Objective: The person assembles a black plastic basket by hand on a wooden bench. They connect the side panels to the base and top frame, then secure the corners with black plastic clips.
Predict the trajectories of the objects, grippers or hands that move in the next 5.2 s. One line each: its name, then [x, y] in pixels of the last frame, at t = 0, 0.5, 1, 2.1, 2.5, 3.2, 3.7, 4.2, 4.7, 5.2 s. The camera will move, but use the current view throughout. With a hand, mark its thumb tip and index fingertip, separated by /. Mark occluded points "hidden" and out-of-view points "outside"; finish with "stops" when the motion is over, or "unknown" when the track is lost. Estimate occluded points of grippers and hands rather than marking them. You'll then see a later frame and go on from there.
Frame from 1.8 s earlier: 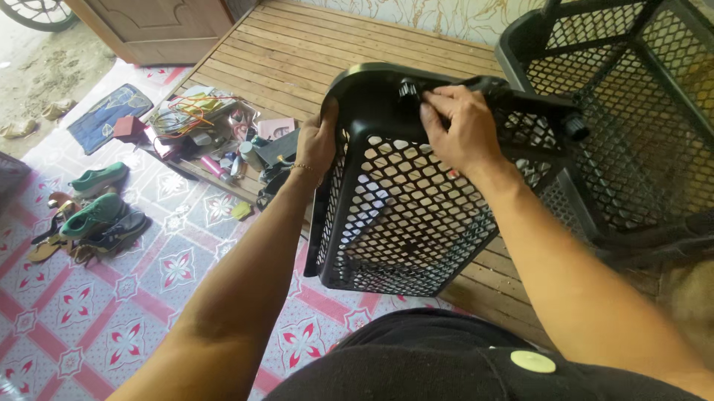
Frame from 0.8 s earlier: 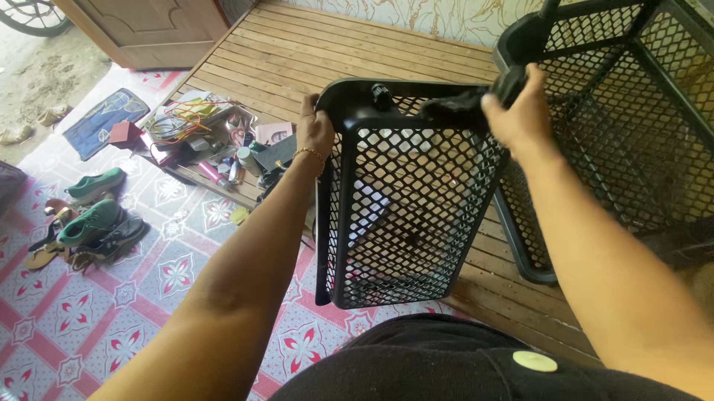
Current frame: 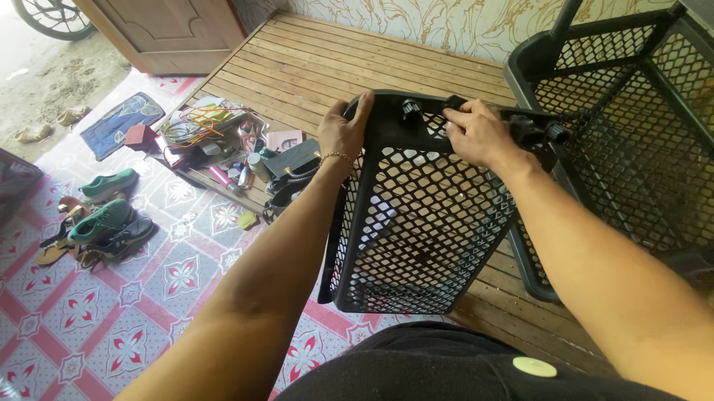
black plastic mesh basket: [424, 200] [431, 202] [429, 203] [434, 203] [426, 204] [428, 204] [431, 204] [431, 203] [435, 204] [439, 204]
black cleaning cloth: [455, 105] [485, 137] [515, 169] [473, 115] [586, 208] [522, 161] [530, 172] [515, 174] [564, 159] [508, 137]
left hand: [372, 94]/[359, 114] [385, 91]/[370, 113] [379, 92]/[362, 113] [386, 94]/[373, 120] [371, 95]/[357, 120] [377, 96]/[362, 118] [382, 94]/[368, 115] [380, 93]/[366, 117] [388, 94]/[372, 116] [397, 95]/[382, 118]
right hand: [452, 126]/[446, 113] [463, 126]/[469, 130] [495, 136]/[504, 133] [453, 117]/[460, 114] [535, 151]/[521, 148] [538, 118]/[547, 110] [537, 142]/[547, 138] [521, 158]/[513, 133] [567, 123]/[576, 130] [513, 142]/[505, 121]

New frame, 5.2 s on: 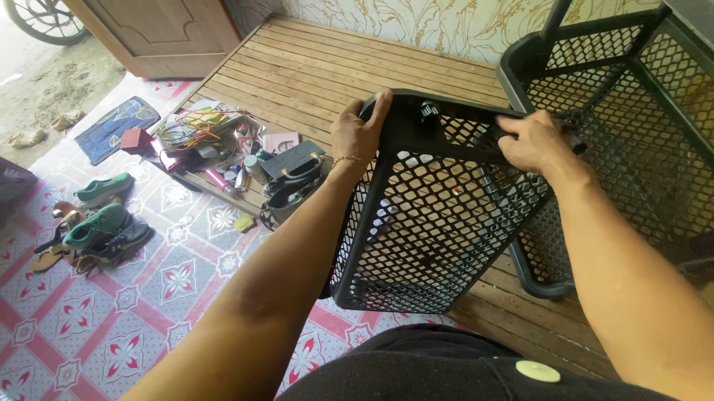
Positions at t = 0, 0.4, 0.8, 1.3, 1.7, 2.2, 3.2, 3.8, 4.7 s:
black plastic mesh basket: [433, 200] [432, 199] [436, 196] [430, 201] [432, 198] [428, 202] [430, 200] [423, 205] [403, 211]
black cleaning cloth: [499, 134] [491, 131] [492, 114] [523, 143] [509, 121] [510, 130] [472, 116] [553, 121] [497, 142]
left hand: [390, 93]/[376, 116] [393, 93]/[377, 120] [398, 90]/[382, 116] [389, 95]/[371, 116] [385, 90]/[373, 120] [354, 89]/[363, 111] [385, 96]/[373, 120] [357, 109]/[343, 130] [322, 118]/[310, 122]
right hand: [504, 139]/[496, 119] [496, 131]/[489, 126] [488, 131]/[481, 123] [518, 122]/[521, 108] [506, 130]/[520, 114] [503, 112]/[495, 115] [463, 124]/[466, 120] [545, 128]/[566, 113] [506, 157]/[493, 140]

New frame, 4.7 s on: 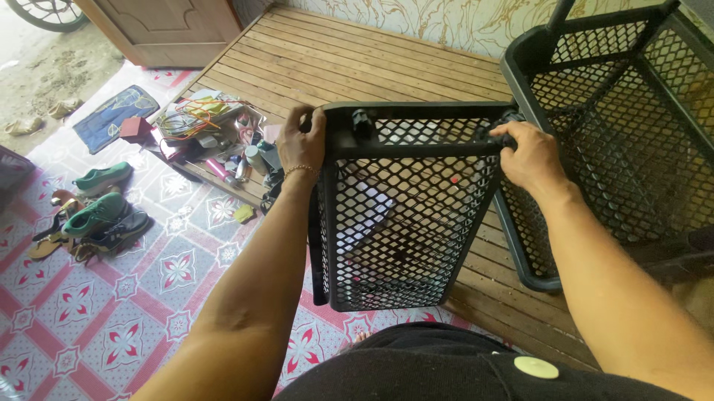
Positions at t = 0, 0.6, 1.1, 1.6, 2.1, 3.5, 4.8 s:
black plastic mesh basket: [407, 203] [412, 208] [413, 210] [416, 210] [411, 207] [408, 210] [394, 227]
black cleaning cloth: [502, 136] [523, 105] [476, 120] [470, 130] [444, 132] [478, 125] [455, 137]
left hand: [328, 107]/[316, 111] [412, 140]/[373, 107] [404, 131]/[373, 118] [401, 134]/[374, 118] [396, 132]/[370, 118] [381, 136]/[358, 122] [409, 150]/[377, 139]
right hand: [510, 151]/[497, 134] [510, 114]/[520, 100] [473, 133]/[481, 123] [489, 137]/[464, 124] [440, 139]/[439, 126] [471, 128]/[485, 117] [456, 140]/[461, 124]

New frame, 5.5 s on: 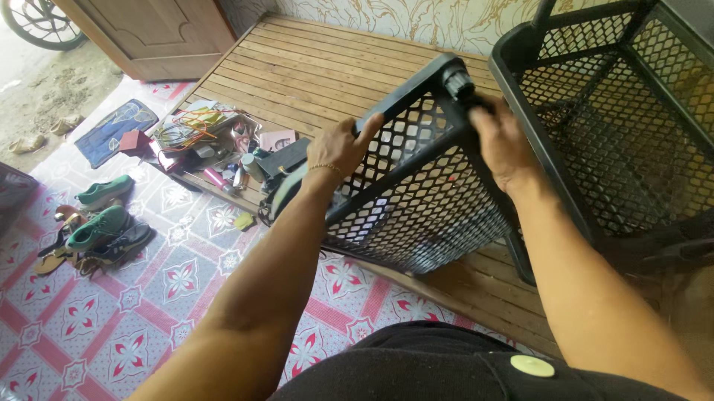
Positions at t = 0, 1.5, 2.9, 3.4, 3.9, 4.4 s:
black cleaning cloth: [477, 109] [393, 121] [393, 99] [451, 95] [435, 119] [400, 115]
left hand: [379, 117]/[355, 144] [349, 86]/[343, 115] [369, 88]/[362, 122] [354, 72]/[350, 109] [349, 77]/[346, 120] [365, 83]/[358, 113]
right hand: [470, 112]/[464, 114] [391, 125]/[382, 116] [386, 105]/[383, 91] [463, 85]/[459, 74] [422, 131]/[438, 128] [415, 132]/[388, 112]

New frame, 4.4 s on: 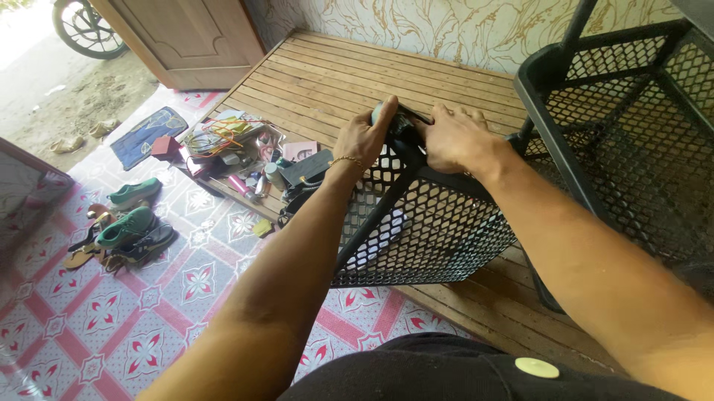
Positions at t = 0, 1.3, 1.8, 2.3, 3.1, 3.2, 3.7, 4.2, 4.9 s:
black plastic mesh basket: [424, 209] [411, 211] [408, 210] [406, 202] [414, 203] [413, 206] [399, 208] [420, 242] [435, 243]
black cleaning cloth: [424, 131] [438, 162] [400, 128] [494, 158] [444, 140] [440, 143] [474, 162] [482, 179] [478, 186]
left hand: [392, 100]/[382, 128] [366, 108]/[359, 139] [367, 96]/[360, 123] [367, 88]/[353, 121] [371, 102]/[364, 131] [373, 100]/[365, 128] [358, 92]/[346, 126] [375, 114]/[365, 139] [400, 121]/[388, 159]
right hand: [438, 149]/[412, 128] [433, 160]/[432, 154] [388, 131]/[392, 126] [502, 160]/[510, 145] [429, 148]/[436, 144] [427, 144]/[430, 139] [480, 159]/[478, 156] [483, 185]/[485, 178] [475, 194]/[484, 198]

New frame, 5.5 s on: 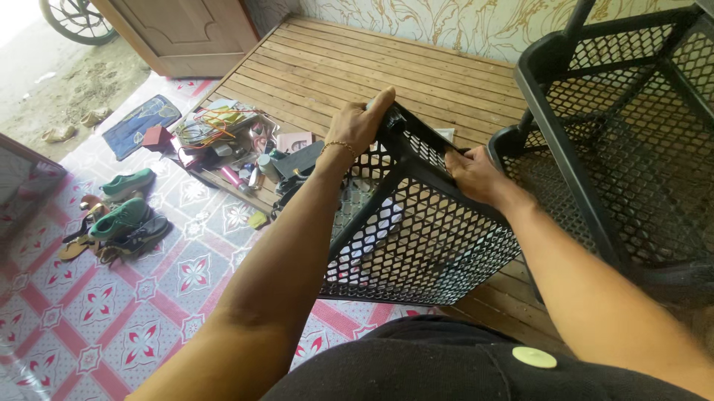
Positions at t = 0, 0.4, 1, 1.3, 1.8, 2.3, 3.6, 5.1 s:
black plastic mesh basket: [415, 223] [403, 223] [390, 243] [385, 213] [437, 222] [400, 270] [366, 260] [370, 269]
black cleaning cloth: [460, 155] [444, 162] [460, 182] [501, 133] [466, 54] [411, 144] [445, 116] hidden
left hand: [390, 91]/[376, 128] [362, 101]/[353, 130] [412, 172]/[394, 155] [371, 127]/[353, 128] [343, 94]/[320, 85] [346, 157]/[334, 149] [343, 157]/[340, 153] [346, 164]/[337, 153]
right hand: [447, 155]/[454, 163] [431, 171]/[437, 164] [463, 185]/[459, 176] [491, 148]/[513, 125] [467, 70]/[468, 41] [401, 149]/[420, 159] [453, 115]/[459, 110] [418, 151]/[441, 146]

